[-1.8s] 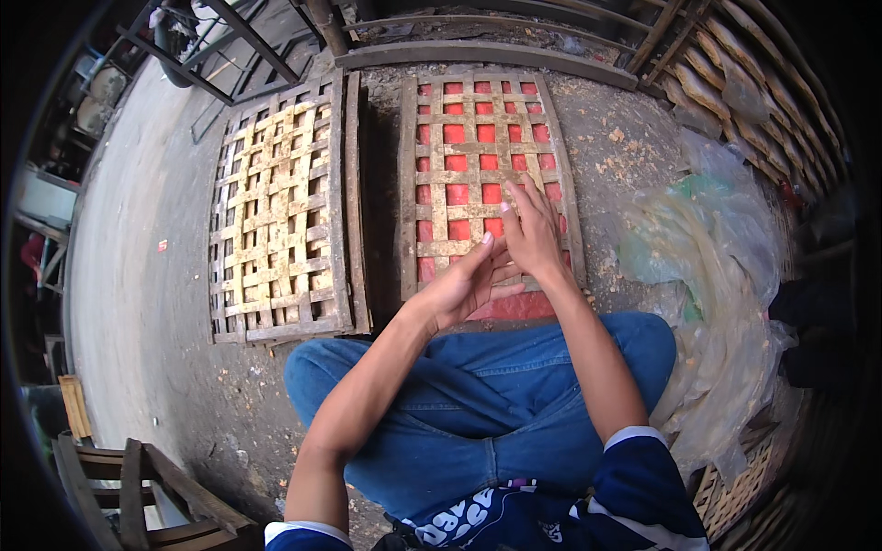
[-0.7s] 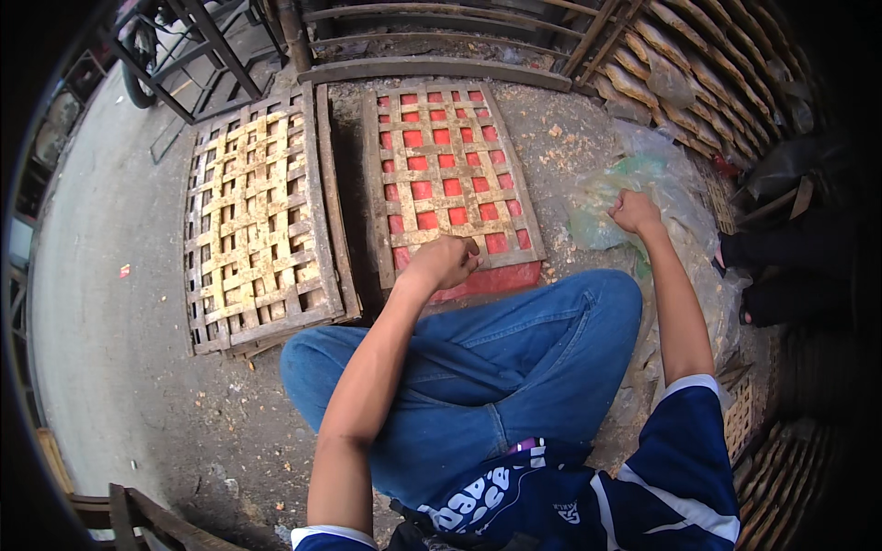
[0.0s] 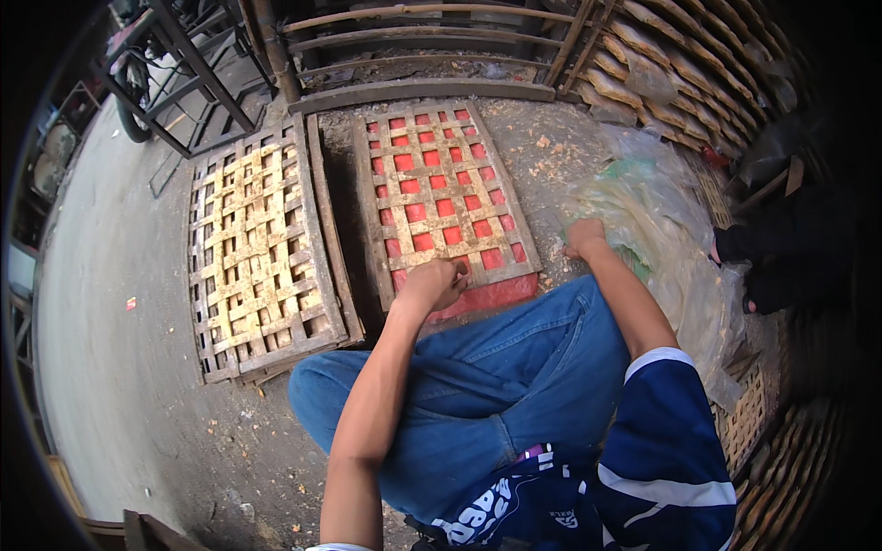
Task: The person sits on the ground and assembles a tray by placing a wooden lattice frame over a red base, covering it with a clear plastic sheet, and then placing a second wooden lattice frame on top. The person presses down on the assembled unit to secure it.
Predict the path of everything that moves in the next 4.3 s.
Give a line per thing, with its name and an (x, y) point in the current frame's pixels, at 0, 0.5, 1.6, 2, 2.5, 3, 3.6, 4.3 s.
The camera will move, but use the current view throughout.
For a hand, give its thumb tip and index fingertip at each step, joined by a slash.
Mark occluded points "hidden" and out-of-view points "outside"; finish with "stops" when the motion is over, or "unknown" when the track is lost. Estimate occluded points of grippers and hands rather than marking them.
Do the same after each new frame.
clear plastic sheet: (641, 223) (658, 206) (760, 153) (687, 276) (671, 255) (664, 230) (561, 35) (414, 189)
left hand: (466, 280)/(459, 275) (457, 262)/(453, 251) (451, 263)/(449, 241) (454, 264)/(451, 245) (451, 264)/(447, 249) (450, 265)/(445, 248) (443, 227)/(435, 213) (426, 245)/(379, 222)
right hand: (567, 253)/(577, 241) (662, 177)/(668, 176) (801, 283)/(797, 284) (752, 319)/(767, 319) (686, 253)/(705, 249) (702, 228)/(699, 229) outside (489, 227)/(491, 211)

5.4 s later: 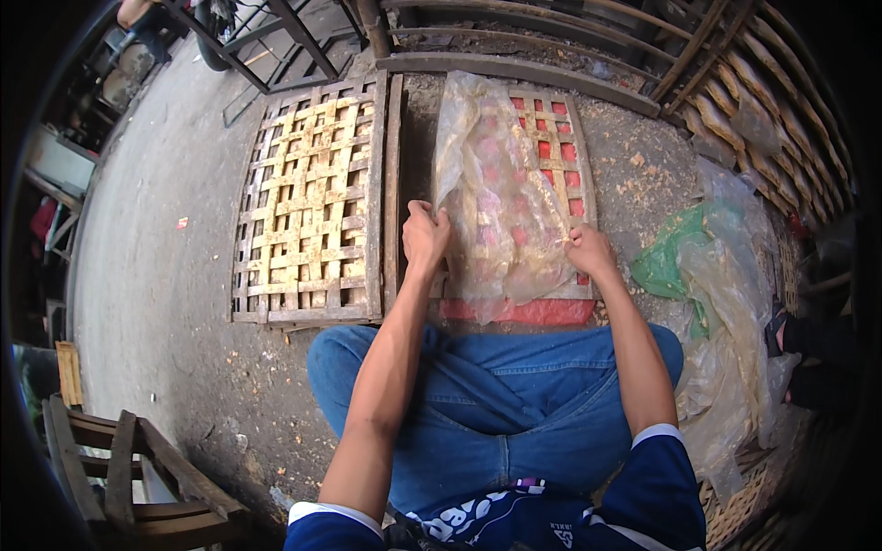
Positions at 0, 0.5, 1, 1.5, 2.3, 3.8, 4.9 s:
clear plastic sheet: (499, 200) (498, 199) (512, 203) (511, 206) (517, 206) (497, 185) (500, 187)
left hand: (441, 210)/(425, 207) (436, 207)/(426, 211) (433, 210)/(422, 212) (431, 218)/(425, 217) (448, 222)/(439, 204) (463, 216)/(437, 205) (458, 216)/(436, 206)
right hand: (569, 245)/(576, 234) (573, 240)/(578, 237) (603, 259)/(610, 260) (591, 251)/(595, 262) (607, 272)/(608, 275) (520, 112)/(524, 103) (549, 126)/(559, 127)

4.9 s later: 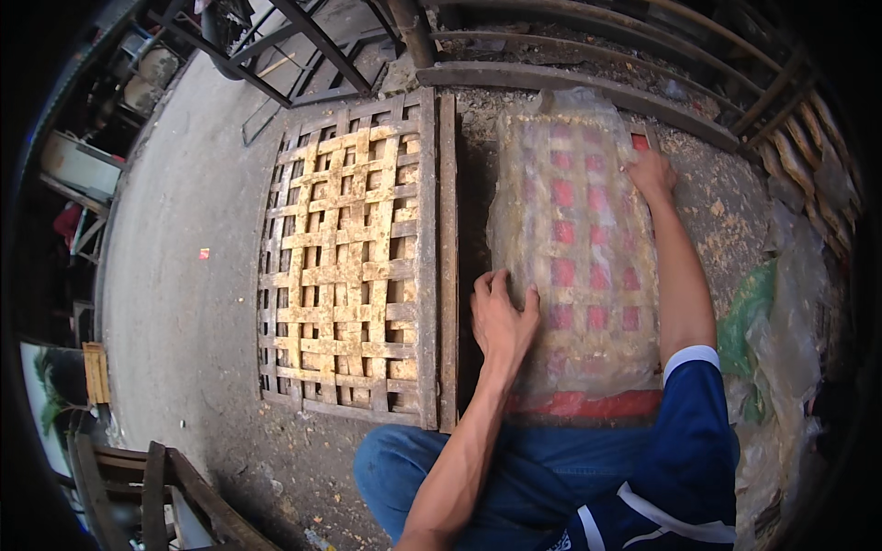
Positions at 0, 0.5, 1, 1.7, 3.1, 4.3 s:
clear plastic sheet: (575, 245) (582, 244) (591, 255) (591, 256) (589, 254) (593, 260)
left hand: (529, 290)/(502, 272) (536, 295)/(503, 274) (539, 290)/(510, 263) (614, 401)/(627, 366) (604, 401)/(610, 391) (600, 402)/(614, 387)
right hand: (628, 164)/(638, 164) (653, 168)/(658, 167) (701, 245)/(705, 229) (676, 332)/(680, 335) (671, 328)/(685, 318) (698, 309)/(705, 302)

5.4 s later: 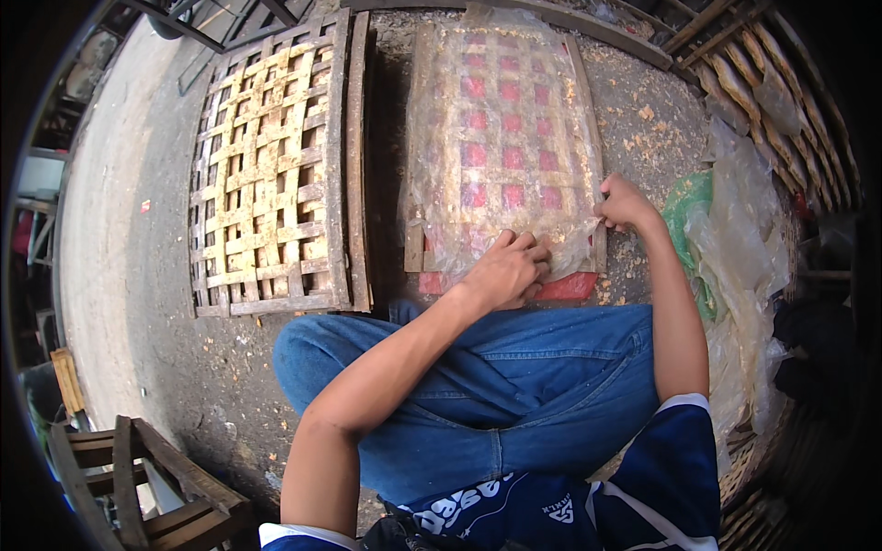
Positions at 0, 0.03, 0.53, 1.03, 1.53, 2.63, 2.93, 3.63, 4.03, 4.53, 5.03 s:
right hand: (602, 202)/(613, 189) (608, 196)/(619, 185) (606, 189)/(626, 168) (617, 169)/(633, 147) (636, 153)/(642, 135) (613, 150)/(611, 144) (557, 218)/(554, 219) (618, 154)/(624, 145) (551, 206)/(545, 212) (562, 184)/(552, 188) (579, 151)/(570, 148)

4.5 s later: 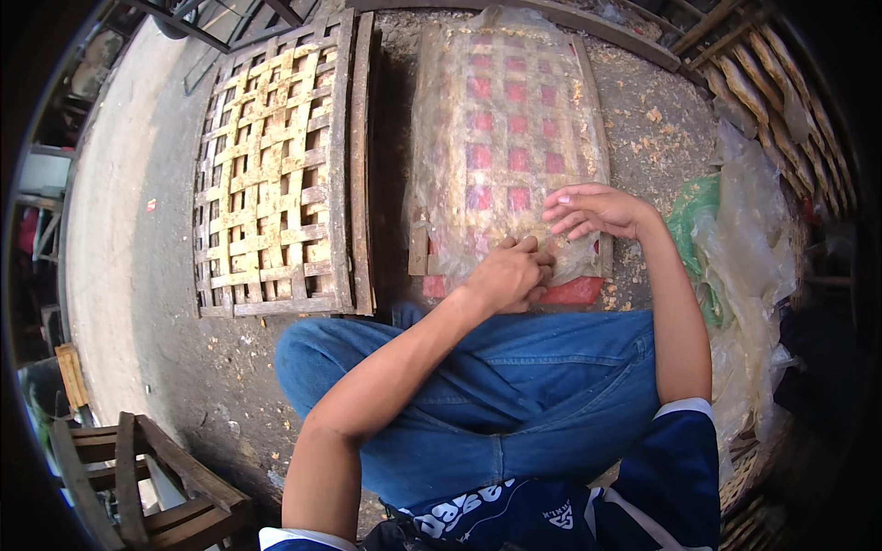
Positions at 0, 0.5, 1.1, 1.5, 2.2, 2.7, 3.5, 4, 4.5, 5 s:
right hand: (566, 190)/(556, 194) (583, 156)/(574, 153) (572, 155)/(564, 151) (602, 131)/(591, 129) (573, 97)/(563, 104) (582, 85)/(571, 86) (612, 81)/(608, 78) (456, 230)/(455, 237) (557, 203)/(553, 192) (602, 199)/(609, 190)

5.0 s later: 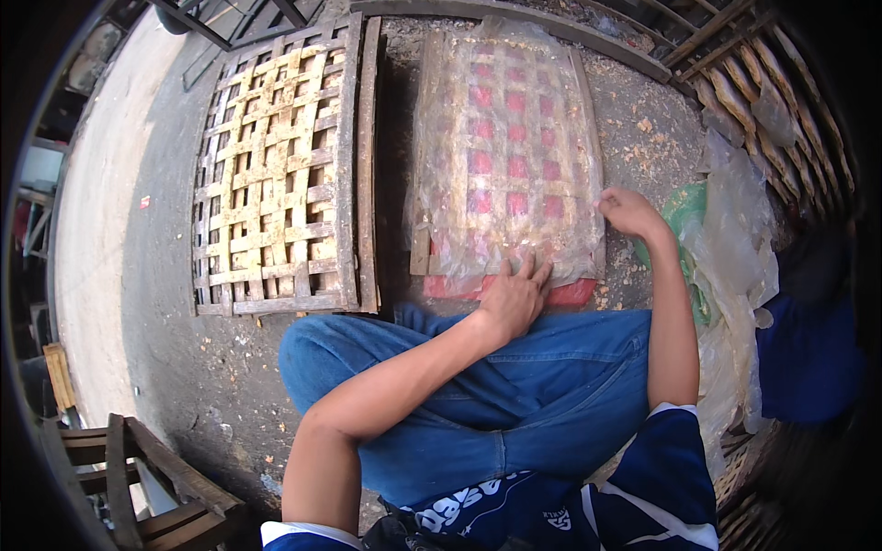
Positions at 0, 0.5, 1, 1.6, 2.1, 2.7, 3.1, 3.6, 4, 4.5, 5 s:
left hand: (531, 304)/(545, 280) (526, 313)/(539, 293) (532, 311)/(545, 292) (527, 315)/(544, 291) (528, 314)/(543, 293) (529, 311)/(542, 292) (532, 307)/(540, 293) (533, 310)/(542, 291) (536, 300)/(543, 289) (542, 307)/(545, 298) (542, 311)/(546, 299)
right hand: (596, 206)/(602, 198) (489, 251)/(482, 249) (520, 228)/(513, 238) (570, 178)/(569, 173) (563, 190)/(559, 185) (633, 146)/(642, 140) (572, 172)/(559, 172) (586, 159)/(576, 157) (550, 150)/(536, 158) (566, 88)/(555, 93) (542, 52)/(530, 57)

